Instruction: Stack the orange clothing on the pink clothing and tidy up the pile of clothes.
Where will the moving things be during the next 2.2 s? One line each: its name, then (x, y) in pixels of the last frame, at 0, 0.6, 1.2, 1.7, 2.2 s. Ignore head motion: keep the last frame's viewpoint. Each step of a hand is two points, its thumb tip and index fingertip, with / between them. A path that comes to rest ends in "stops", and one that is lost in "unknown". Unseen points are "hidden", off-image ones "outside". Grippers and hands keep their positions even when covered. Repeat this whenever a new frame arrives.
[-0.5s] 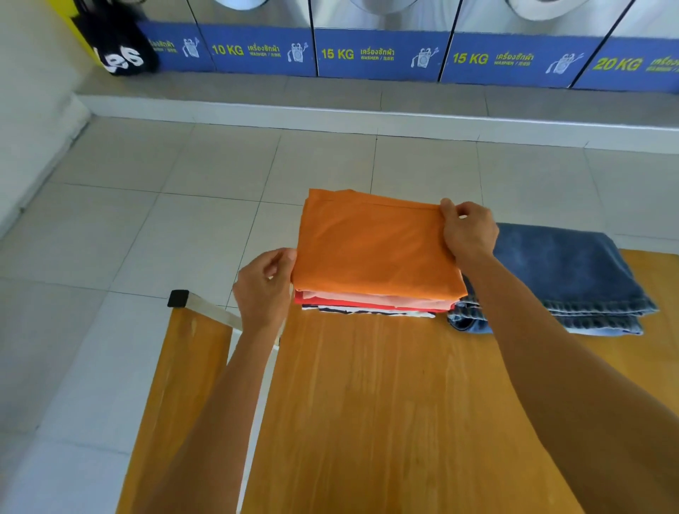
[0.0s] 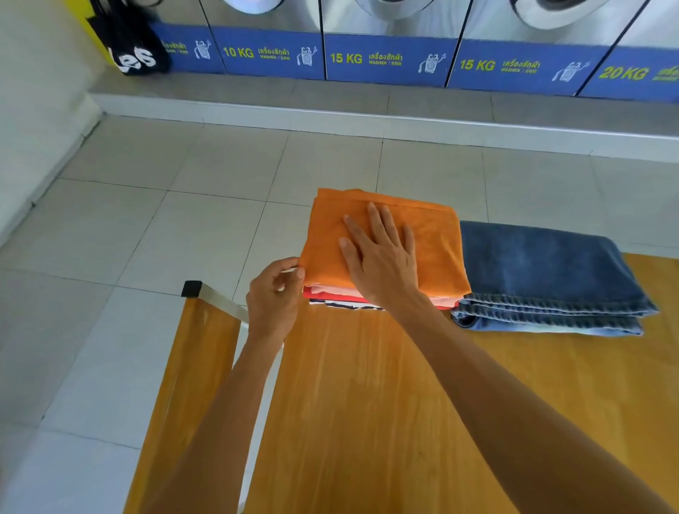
left hand: (301, 267)/(299, 263) (353, 217)/(347, 194) (355, 222)/(343, 196) (341, 219)/(327, 196) (340, 216)/(322, 197)
right hand: (345, 240)/(352, 217) (367, 237)/(385, 209) (446, 230)/(471, 217) (438, 228)/(452, 214) (455, 223)/(460, 243)

